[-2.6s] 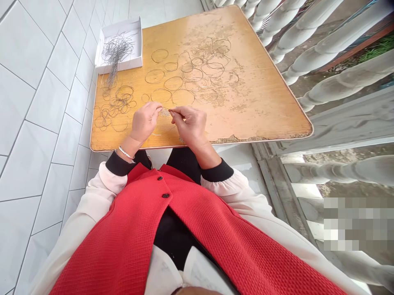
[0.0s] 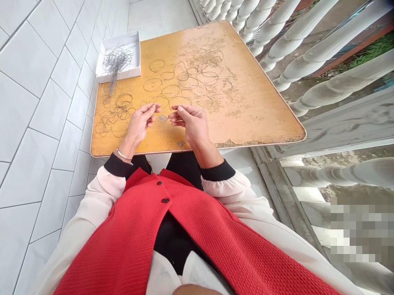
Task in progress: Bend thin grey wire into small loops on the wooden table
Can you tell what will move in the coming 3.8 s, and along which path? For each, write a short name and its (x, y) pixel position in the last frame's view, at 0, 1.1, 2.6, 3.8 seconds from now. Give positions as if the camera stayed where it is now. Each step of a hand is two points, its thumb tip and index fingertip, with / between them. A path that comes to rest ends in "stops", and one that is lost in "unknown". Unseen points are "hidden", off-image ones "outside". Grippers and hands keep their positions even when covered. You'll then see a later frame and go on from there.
left hand: (155, 105)/(161, 107) (157, 110)/(161, 111) (159, 114)/(161, 111) (161, 116)/(161, 107)

